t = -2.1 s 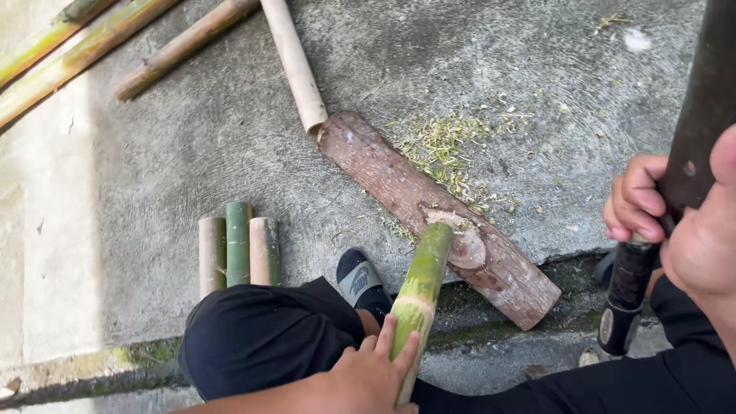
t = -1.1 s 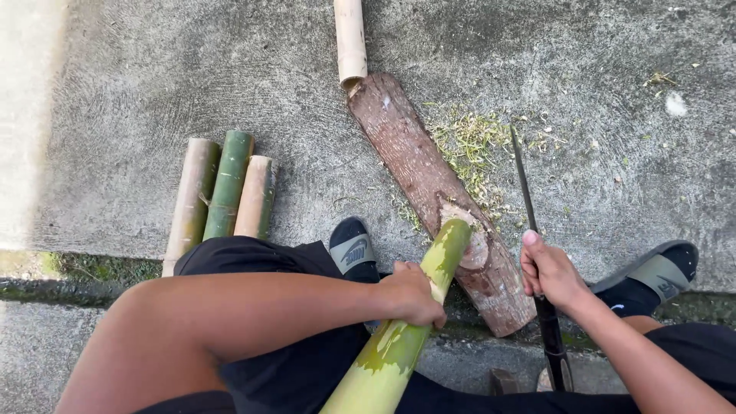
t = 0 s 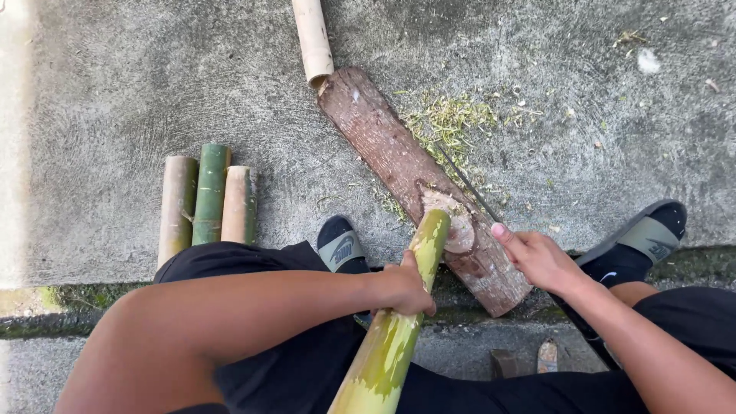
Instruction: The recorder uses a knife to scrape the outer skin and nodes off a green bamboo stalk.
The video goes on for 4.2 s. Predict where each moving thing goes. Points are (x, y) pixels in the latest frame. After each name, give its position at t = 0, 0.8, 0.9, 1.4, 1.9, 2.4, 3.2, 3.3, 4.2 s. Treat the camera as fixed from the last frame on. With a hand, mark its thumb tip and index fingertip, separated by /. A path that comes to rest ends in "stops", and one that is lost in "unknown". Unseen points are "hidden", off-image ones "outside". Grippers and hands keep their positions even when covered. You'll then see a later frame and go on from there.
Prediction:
long partly scraped green bamboo stalk: (398, 322) (392, 319) (392, 319) (392, 319) (392, 319) (392, 319) (380, 322) (386, 302) (314, 251)
long black-handled knife: (523, 247) (504, 239) (502, 246) (501, 245) (504, 233) (506, 227) (519, 216) (524, 207) (587, 236)
left hand: (435, 312)/(401, 248) (396, 198)/(396, 191) (411, 211)/(408, 203) (398, 250)/(397, 240) (395, 381)/(390, 360) (430, 297)/(415, 286) (446, 264)/(425, 255) (453, 228)/(434, 225) (358, 267)/(299, 226)
right hand: (499, 228)/(520, 266) (485, 234)/(513, 267) (480, 239)/(509, 269) (484, 245)/(515, 278) (482, 229)/(513, 265) (482, 224)/(513, 264) (495, 207)/(520, 251) (506, 197)/(529, 240) (550, 177)/(558, 225)

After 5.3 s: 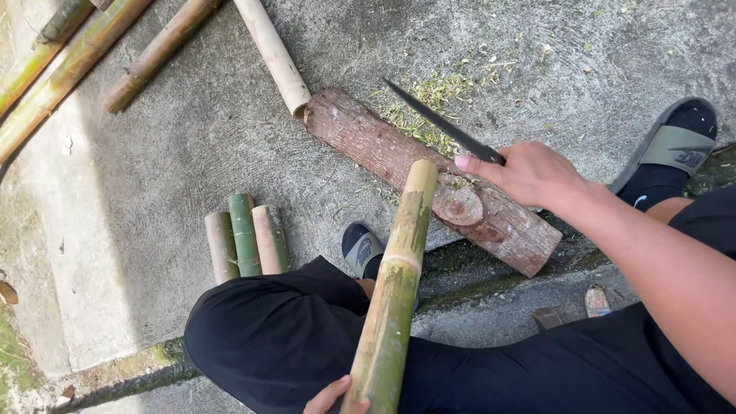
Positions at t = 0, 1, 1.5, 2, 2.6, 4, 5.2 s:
long partly scraped green bamboo stalk: (393, 297) (413, 275) stops
long black-handled knife: (497, 159) (482, 252) (486, 248) (485, 242) (488, 232) (489, 207) (488, 191)
left hand: (357, 393)/(347, 383) (425, 210)/(418, 188) (417, 209)/(407, 188) (417, 205)/(404, 183) (415, 198)/(402, 177) (422, 179)/(408, 163) (422, 167)/(407, 155)
right hand: (461, 169)/(515, 197) (432, 257)/(472, 272) (430, 256)/(474, 269) (428, 251)/(476, 267) (430, 242)/(479, 252) (438, 219)/(487, 227) (438, 207)/(482, 211)

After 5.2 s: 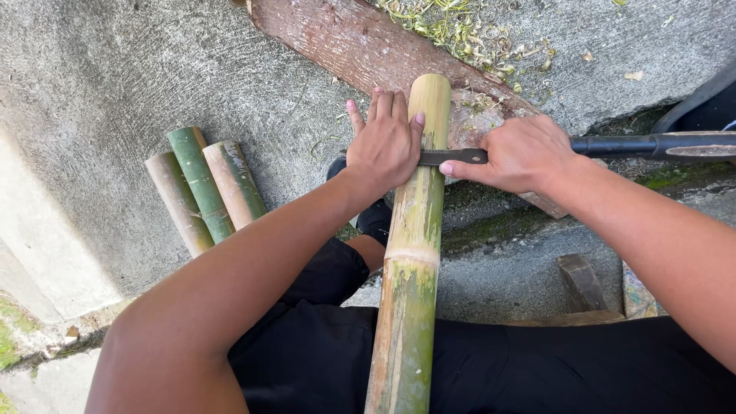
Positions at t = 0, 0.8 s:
long black-handled knife: (517, 152) (515, 136)
left hand: (420, 118)/(396, 93) (421, 100)/(398, 78)
right hand: (446, 179)/(504, 175) (445, 158)/(512, 163)

